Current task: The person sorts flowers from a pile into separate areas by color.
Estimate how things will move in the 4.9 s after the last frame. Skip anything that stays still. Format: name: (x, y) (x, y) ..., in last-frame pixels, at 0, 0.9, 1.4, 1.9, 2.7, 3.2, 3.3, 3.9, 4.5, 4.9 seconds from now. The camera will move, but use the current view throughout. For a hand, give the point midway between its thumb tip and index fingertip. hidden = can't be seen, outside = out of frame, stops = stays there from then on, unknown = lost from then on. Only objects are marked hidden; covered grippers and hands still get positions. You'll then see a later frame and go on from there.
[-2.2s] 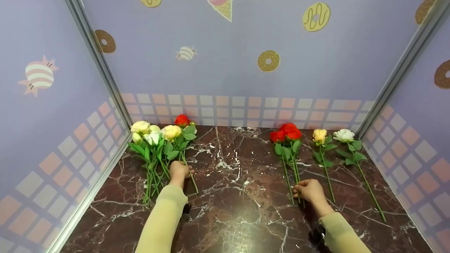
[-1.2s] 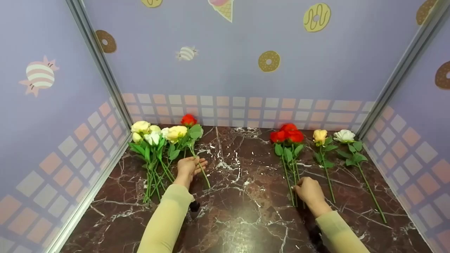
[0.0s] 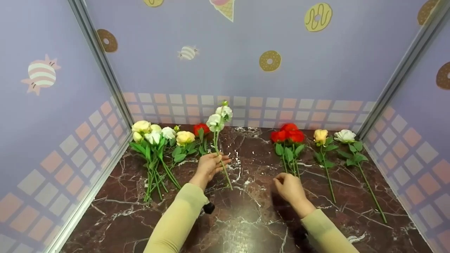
white multi-bloom flower stem: (218, 137) (248, 135) (258, 134) (286, 132) (322, 140) (345, 149) (347, 152) (346, 162) stops
left hand: (221, 152) (252, 158) (252, 159) (215, 156) (201, 168) (202, 165) (203, 164) stops
right hand: (272, 177) (251, 177) (262, 176) (288, 173) (324, 178) (347, 185) (349, 186) (352, 194) stops

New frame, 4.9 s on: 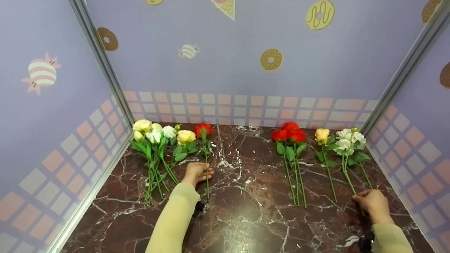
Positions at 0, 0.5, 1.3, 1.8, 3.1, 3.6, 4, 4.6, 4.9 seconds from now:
red rose: (206, 153) (206, 153) (212, 148) (227, 144) (258, 144) (280, 141) (292, 144) (294, 151) (292, 152)
left hand: (207, 162) (207, 161) (213, 156) (230, 155) (256, 159) (221, 154) (177, 146) (148, 160) (159, 165)
right hand: (352, 194) (351, 194) (323, 166) (286, 168) (259, 178) (278, 174) (291, 175) stops

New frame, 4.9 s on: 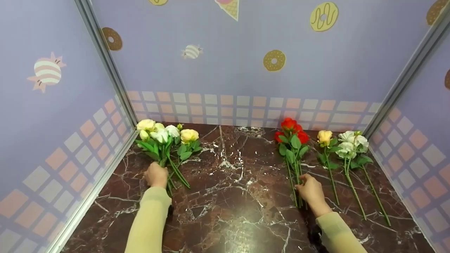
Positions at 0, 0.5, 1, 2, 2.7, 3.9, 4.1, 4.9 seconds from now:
white rosebud: (165, 152) (188, 150) (197, 152) (203, 162) (213, 145) (248, 146) (248, 147) (268, 145)
yellow rose: (186, 150) (201, 150) (213, 152) stops
bunch of yellow and white flowers: (157, 151) (179, 149) (187, 149) stops
left hand: (161, 164) (179, 160) (187, 166) (199, 171) (214, 156) (252, 162) (252, 162) (217, 157)
right hand: (295, 179) (295, 182) (295, 183) (295, 184) (295, 178) (251, 179) (251, 180) (270, 175)

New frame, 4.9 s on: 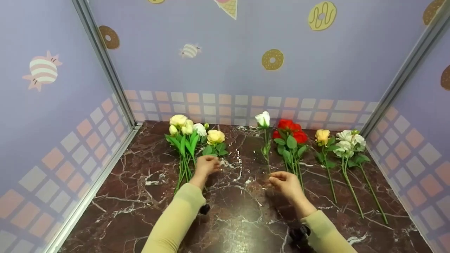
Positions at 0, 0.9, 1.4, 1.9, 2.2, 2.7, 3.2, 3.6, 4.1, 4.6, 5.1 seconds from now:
white rosebud: (266, 144) (317, 145) (354, 153) (362, 161) (361, 165) (363, 171) (368, 174) stops
cream tulip: (191, 145) (191, 145) (191, 145) (190, 146) (191, 144) (199, 142) (202, 143) (204, 143) (212, 143) (223, 144) (239, 146)
left hand: (215, 156) (194, 161) (192, 159) (189, 157) (192, 153) (200, 150) (203, 151) (205, 151) (213, 151) (223, 152) (239, 155)
right hand: (268, 174) (314, 173) (348, 179) (361, 187) (361, 192) (361, 196) (364, 198) (365, 195) (330, 168) (278, 165) (247, 173)

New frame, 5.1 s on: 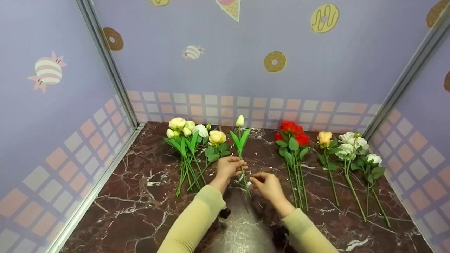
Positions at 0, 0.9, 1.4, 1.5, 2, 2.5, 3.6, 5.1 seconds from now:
cream tulip: (240, 148) (247, 154) (254, 157) (255, 158) (250, 161) stops
cream tulip: (186, 151) (186, 151) (186, 151) (186, 151) (186, 151) (193, 148) (199, 144) (239, 144)
left hand: (241, 157) (236, 160) (198, 155) (196, 158) (198, 161) (196, 160) (203, 151) (241, 157)

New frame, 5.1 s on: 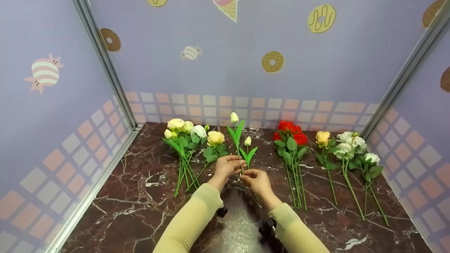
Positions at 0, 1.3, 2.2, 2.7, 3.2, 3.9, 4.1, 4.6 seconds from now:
cream tulip: (237, 144) (257, 159) stops
yellow rose: (212, 153) (212, 153) (213, 147) (212, 139) (219, 136) (234, 139) (236, 140) (257, 135)
left hand: (240, 157) (203, 168) (208, 162) (213, 154) (224, 151) (241, 156) (242, 156) (229, 155)
right hand: (240, 172) (259, 181) (256, 186) (256, 184) (248, 175) (239, 175) (240, 175) (257, 169)

